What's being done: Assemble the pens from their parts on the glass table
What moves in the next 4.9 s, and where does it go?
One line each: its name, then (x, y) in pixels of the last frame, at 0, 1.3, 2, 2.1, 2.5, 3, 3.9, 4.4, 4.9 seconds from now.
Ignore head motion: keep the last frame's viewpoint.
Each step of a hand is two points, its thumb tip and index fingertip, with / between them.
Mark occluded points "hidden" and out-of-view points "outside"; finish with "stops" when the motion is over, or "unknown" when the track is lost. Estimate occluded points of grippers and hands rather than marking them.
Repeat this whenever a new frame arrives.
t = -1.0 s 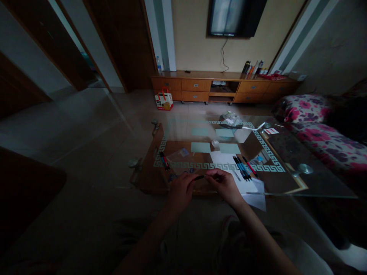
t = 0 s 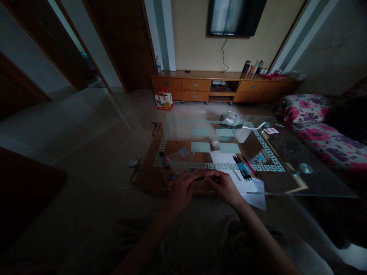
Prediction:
red pen with black grip: (202, 178) (202, 179) (202, 178) (201, 178) (201, 180) (202, 181) (207, 175) (233, 158) (245, 160)
left hand: (194, 182)/(201, 176) (194, 183)/(200, 178) (194, 182)/(200, 176) (194, 182)/(200, 176) (195, 184)/(201, 178) (196, 185)/(201, 179) (199, 188)/(204, 178) (197, 182)/(199, 175) (176, 160)/(178, 160)
right hand: (207, 179)/(205, 177) (207, 178)/(206, 182) (211, 173)/(208, 183) (210, 174)/(208, 178) (208, 176)/(208, 184) (207, 176)/(206, 187) (208, 174)/(206, 175) (232, 162)/(231, 159) (249, 165)/(249, 165)

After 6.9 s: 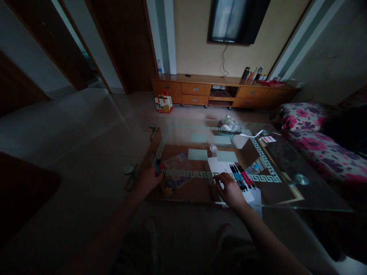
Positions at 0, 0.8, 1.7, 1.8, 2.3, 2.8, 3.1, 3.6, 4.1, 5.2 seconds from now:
blue pen barrel: (159, 170) (184, 174) (191, 184) (191, 182) stops
black grip section of blue pen: (158, 162) (192, 168) (201, 184) stops
left hand: (162, 174)/(158, 177) (179, 179)/(176, 179) (186, 187)/(184, 184) (185, 185)/(184, 181) (183, 183)/(181, 180) (184, 185)/(181, 181) (184, 185)/(181, 181) (185, 185)/(184, 182) (184, 182)/(183, 181) (183, 181)/(184, 181)
right hand: (218, 182)/(213, 178) (212, 179)/(210, 176) (207, 183)/(206, 189) (207, 183)/(206, 189) (208, 180)/(206, 187) (207, 182)/(206, 190) (207, 182)/(206, 190) (208, 182)/(207, 189) (207, 185)/(205, 183) (210, 180)/(209, 187)

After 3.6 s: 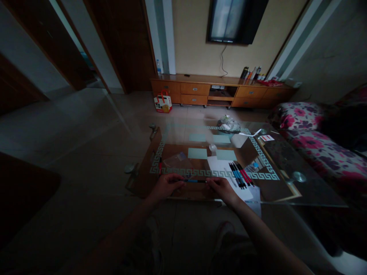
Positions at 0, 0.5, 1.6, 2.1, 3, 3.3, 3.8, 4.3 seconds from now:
black grip section of blue pen: (201, 181) (201, 180) (201, 180) (201, 180) (202, 179) (199, 175) stops
right hand: (208, 179)/(207, 186) (207, 182)/(205, 181) (209, 178)/(208, 184) (209, 178)/(208, 182) (210, 178)/(209, 177) (218, 174)/(217, 174) (217, 182)/(214, 181) (214, 178)/(211, 177)

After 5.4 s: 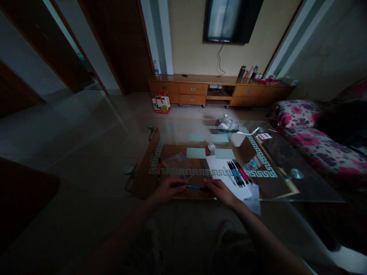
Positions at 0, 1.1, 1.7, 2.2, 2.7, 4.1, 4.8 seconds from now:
blue pen barrel: (193, 187) (193, 184) (192, 184) (192, 183) (191, 182) (185, 174) (187, 178)
black grip section of blue pen: (204, 189) (203, 185) (202, 185) (202, 183) (201, 180) (196, 171) (197, 175)
left hand: (186, 188)/(188, 183) (185, 183)/(187, 182) (184, 183)/(186, 182) (184, 182)/(186, 182) (184, 182)/(185, 184) (179, 174)/(180, 176) (180, 176)/(181, 179)
right hand: (205, 180)/(205, 192) (203, 182)/(202, 192) (203, 183)/(201, 191) (204, 183)/(202, 190) (206, 181)/(203, 179) (211, 178)/(207, 171) (214, 172)/(210, 168)

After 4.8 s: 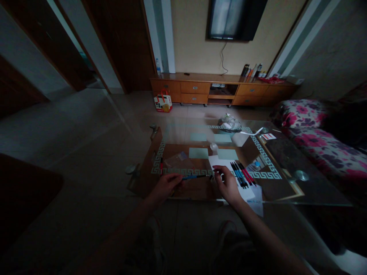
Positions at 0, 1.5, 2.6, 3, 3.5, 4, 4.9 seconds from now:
blue pen barrel: (189, 179) (195, 187) stops
black grip section of blue pen: (200, 176) (205, 187) stops
left hand: (183, 177)/(183, 179) (187, 186)/(189, 184) (188, 187)/(188, 189) (188, 187)/(190, 187) (187, 186)/(189, 186) (187, 187)/(189, 186) (188, 186)/(189, 193)
right hand: (217, 173)/(213, 169) (206, 184)/(206, 195) (205, 189)/(205, 187) (205, 189)/(205, 187) (209, 180)/(207, 191) (206, 186)/(207, 188) (207, 185)/(207, 185)

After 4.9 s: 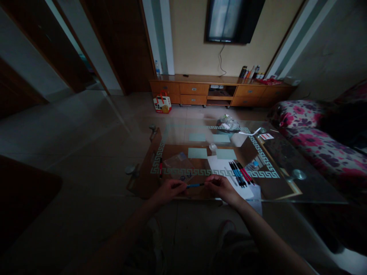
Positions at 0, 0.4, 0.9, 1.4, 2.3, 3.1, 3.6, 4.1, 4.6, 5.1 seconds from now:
black grip section of blue pen: (202, 184) (203, 183) (202, 182) (202, 182) (203, 181) (204, 183) (209, 178) (213, 175) (225, 174) (218, 177)
left hand: (187, 185)/(188, 192) (187, 185)/(187, 192) (186, 183)/(186, 193) (185, 180)/(181, 195) (188, 185)/(188, 194) (190, 193)/(192, 195) (190, 195)/(192, 194) (190, 197)/(191, 192) (190, 193)/(190, 189) (189, 193)/(190, 190)
right hand: (206, 184)/(206, 183) (206, 183)/(207, 182) (207, 182)/(206, 179) (206, 183)/(206, 180) (208, 181)/(208, 179) (210, 182)/(210, 179) (213, 178)/(214, 176) (218, 174)/(219, 173) (222, 174)/(221, 171) (219, 178)/(215, 175)

